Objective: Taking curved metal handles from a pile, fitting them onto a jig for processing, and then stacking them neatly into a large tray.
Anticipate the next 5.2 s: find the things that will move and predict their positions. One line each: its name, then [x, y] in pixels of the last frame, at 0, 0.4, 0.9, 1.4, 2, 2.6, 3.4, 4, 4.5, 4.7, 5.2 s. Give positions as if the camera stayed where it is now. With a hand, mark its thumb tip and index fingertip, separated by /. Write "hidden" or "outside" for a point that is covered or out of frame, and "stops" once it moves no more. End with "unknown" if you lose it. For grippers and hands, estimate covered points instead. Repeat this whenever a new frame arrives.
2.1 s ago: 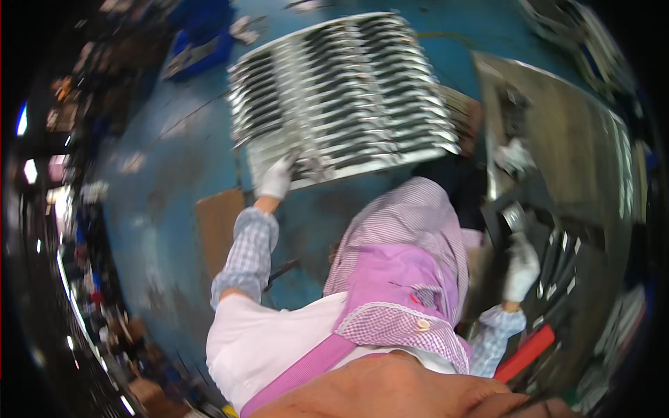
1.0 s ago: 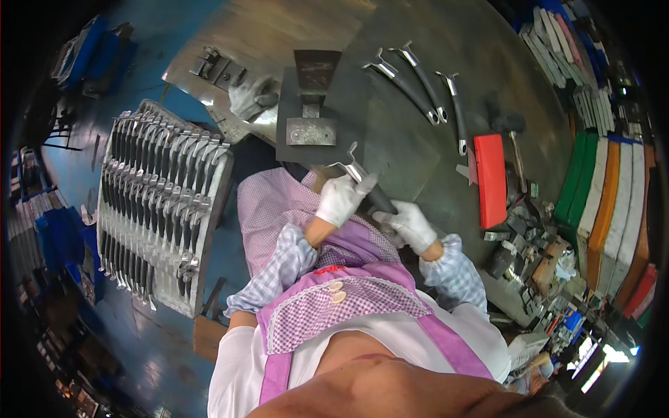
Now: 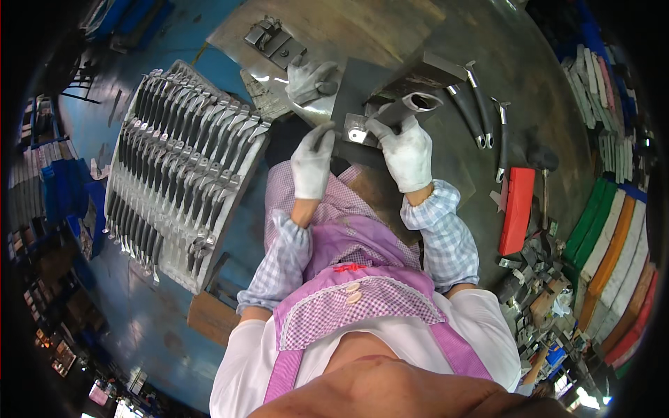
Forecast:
curved black and steel handle: [395, 113] [373, 117] [378, 113] [376, 116] [261, 197] [179, 262] [186, 254] stops
curved black and steel handle: [465, 113] [465, 113] [465, 113] [465, 113] [465, 113] [465, 113] [433, 232] [389, 110] [381, 112] [376, 108] [246, 198]
left hand: [334, 137]/[330, 129] [344, 127]/[338, 123] [343, 125]/[336, 120] [357, 129]/[338, 135] [266, 210]/[260, 191] [173, 276]/[164, 272] [402, 193]/[418, 174] [331, 147]/[326, 134] [354, 128]/[338, 133] [351, 128]/[333, 133] [254, 211]/[246, 201]
right hand: [369, 124]/[383, 117] [362, 122]/[373, 113] [368, 120]/[379, 109] [391, 141]/[394, 136] [287, 204]/[262, 207] [409, 147]/[401, 141] [425, 248]/[431, 239] [361, 123]/[376, 120] [389, 141]/[391, 133] [382, 140]/[384, 129] [296, 208]/[267, 210]

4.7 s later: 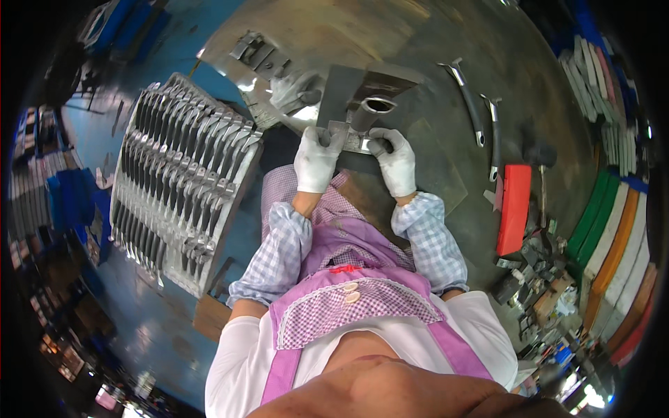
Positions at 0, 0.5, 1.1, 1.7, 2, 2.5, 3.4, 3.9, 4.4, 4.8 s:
curved black and steel handle: [367, 115] [242, 204] [186, 256] [179, 254] stops
curved black and steel handle: [470, 103] [470, 103] [460, 94] [505, 228] [405, 226] [381, 117] [364, 111] [154, 247] [175, 242] [175, 242]
left hand: [342, 136]/[325, 141] [249, 217]/[242, 207] [171, 256]/[164, 247] [357, 194]/[365, 178] [394, 192]/[410, 174] [320, 149]/[319, 140] [336, 143]/[321, 139] [154, 237]/[153, 231] [155, 262]/[147, 274] [139, 255]/[140, 262]
right hand: [372, 147]/[374, 136] [287, 214]/[260, 217] [455, 112]/[472, 101] [474, 217]/[480, 208] [393, 246]/[389, 240] [362, 130]/[369, 124] [356, 138]/[354, 125] [301, 194]/[282, 192] [306, 198]/[297, 196] [305, 204]/[294, 201]

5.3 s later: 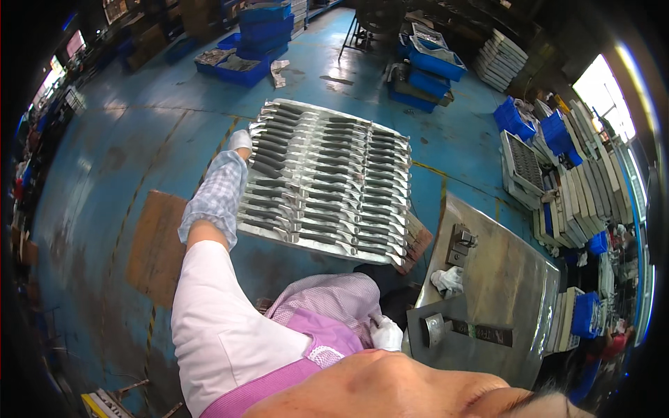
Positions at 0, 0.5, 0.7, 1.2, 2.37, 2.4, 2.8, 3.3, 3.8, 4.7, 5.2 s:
curved black and steel handle: hidden [245, 143] [247, 144] [423, 386] [371, 404] [370, 399] [413, 369] [447, 328] [444, 323] [274, 177] hidden
curved black and steel handle: hidden [247, 137] [254, 140] [426, 386] [446, 361] [446, 361] [446, 361] [446, 361] [446, 361] [450, 356] [441, 370]
curved black and steel handle: hidden [250, 130] [260, 136] [431, 387] [461, 357] stops
curved black and steel handle: hidden [251, 125] [269, 134] [438, 389] [471, 361] stops
curved black and steel handle: hidden [254, 120] [279, 133] [442, 389] [474, 372] stops
left hand: [246, 135]/[245, 137] [243, 110]/[246, 110] [259, 112]/[271, 110] [461, 362]/[469, 359] [411, 380]/[427, 382] [412, 385]/[429, 390] [401, 351]/[413, 346] [426, 320]/[420, 310] [424, 316]/[415, 306] [281, 175]/[282, 170] [379, 262]/[395, 255]
right hand: [372, 324]/[370, 317] [382, 341]/[381, 333] [392, 329]/[391, 321] [440, 399]/[445, 365] [370, 404]/[370, 407] [366, 400]/[365, 403] [414, 352]/[424, 345] [437, 340]/[441, 336] [433, 339]/[437, 335] [450, 362]/[452, 358] [423, 372]/[422, 372]

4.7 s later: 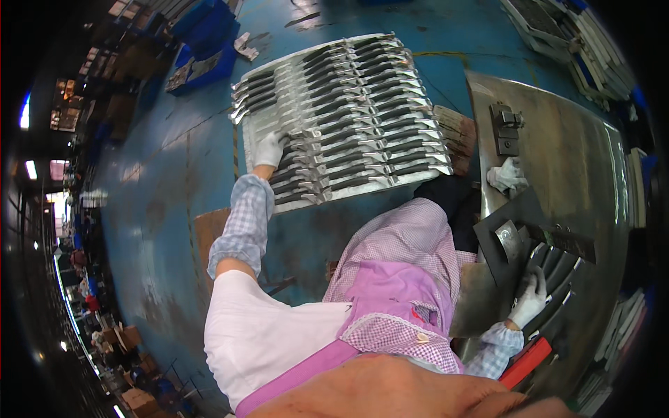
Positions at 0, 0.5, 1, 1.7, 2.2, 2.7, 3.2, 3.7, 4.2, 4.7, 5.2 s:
curved black and steel handle: [284, 143] hidden hidden hidden hidden hidden hidden [267, 154] stops
curved black and steel handle: [531, 270] [522, 289] [477, 317] [520, 236] [518, 230] [485, 282] [467, 298] [241, 121] [277, 130] hidden hidden
curved black and steel handle: [547, 270] [547, 270] [547, 270] [547, 270] [547, 270] [547, 270] [547, 270] [540, 262] [518, 298] [472, 328] [531, 256]
left hand: [288, 139]/[287, 133] [417, 187]/[430, 173] [487, 289]/[502, 283] [490, 233]/[485, 221] [492, 228]/[479, 218] [473, 306]/[464, 300] [461, 309]/[471, 309] [254, 114]/[249, 100] [265, 134]/[268, 126] [469, 278]/[492, 277] [480, 240]/[481, 230]
right hand: [533, 276]/[534, 269] [506, 294]/[505, 293] [482, 327]/[486, 311] [512, 257]/[515, 252] [505, 251]/[512, 245] [492, 295]/[493, 287] [454, 311]/[457, 311] [533, 262]/[548, 259] [524, 295]/[516, 284] [458, 329]/[455, 334] [509, 244]/[509, 248]

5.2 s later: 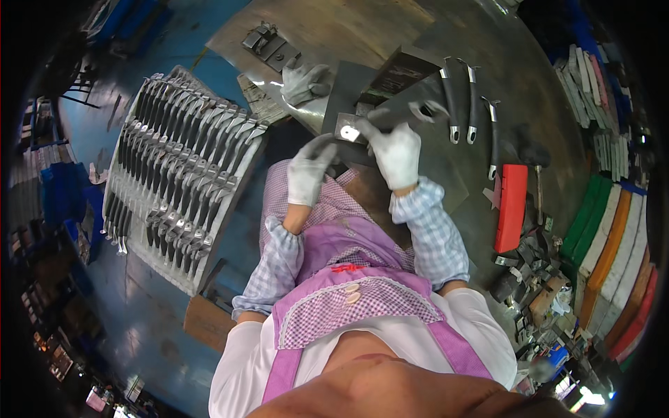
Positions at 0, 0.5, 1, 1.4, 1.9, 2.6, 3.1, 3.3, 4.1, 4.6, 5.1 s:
curved black and steel handle: [395, 115] [378, 109] [367, 111] [330, 161] [133, 234] hidden hidden hidden hidden hidden [145, 224]
curved black and steel handle: [451, 101] [451, 101] [451, 101] [451, 101] [451, 101] [442, 153] [420, 236] [419, 216] [375, 115] [363, 110] [124, 216]
left hand: [334, 150]/[331, 139] [345, 128]/[335, 126] [348, 132]/[329, 139] [317, 145]/[328, 138] [133, 224]/[130, 216] [258, 173]/[256, 158] [418, 206]/[434, 195] [389, 189]/[396, 172] [353, 131]/[335, 134] [338, 138]/[326, 131] [130, 203]/[122, 193]
right hand: [361, 127]/[369, 128] [360, 130]/[369, 122] [378, 141]/[379, 134] [344, 139]/[329, 130] [337, 178]/[324, 171] [434, 152]/[437, 144] [408, 249]/[414, 244] [405, 194]/[415, 172] [384, 144]/[384, 138] [361, 134]/[359, 119] [354, 180]/[343, 172]

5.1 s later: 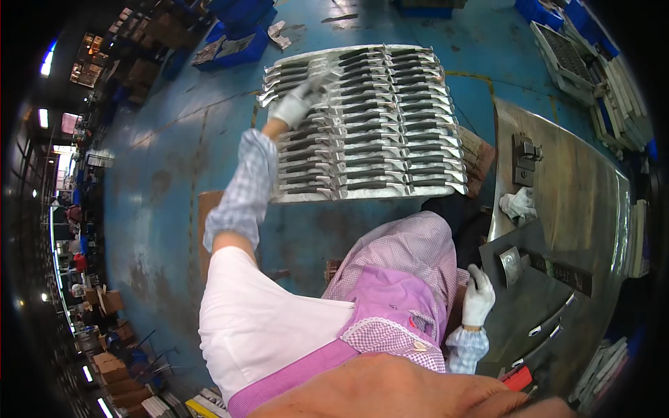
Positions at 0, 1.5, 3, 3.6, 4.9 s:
curved black and steel handle: [553, 317] [553, 317] [553, 317] [557, 304] [538, 265]
dark olive square mat: hidden [474, 314] [507, 311] [512, 300] [512, 300]
left hand: [322, 95]/[322, 81] [481, 301]/[490, 297] [491, 298]/[495, 296] [492, 311]/[503, 308] [484, 238]/[485, 231]
right hand: [473, 279]/[473, 268] [482, 347]/[487, 345] [511, 336]/[521, 340] [548, 298]/[550, 305] [510, 255]/[515, 261]

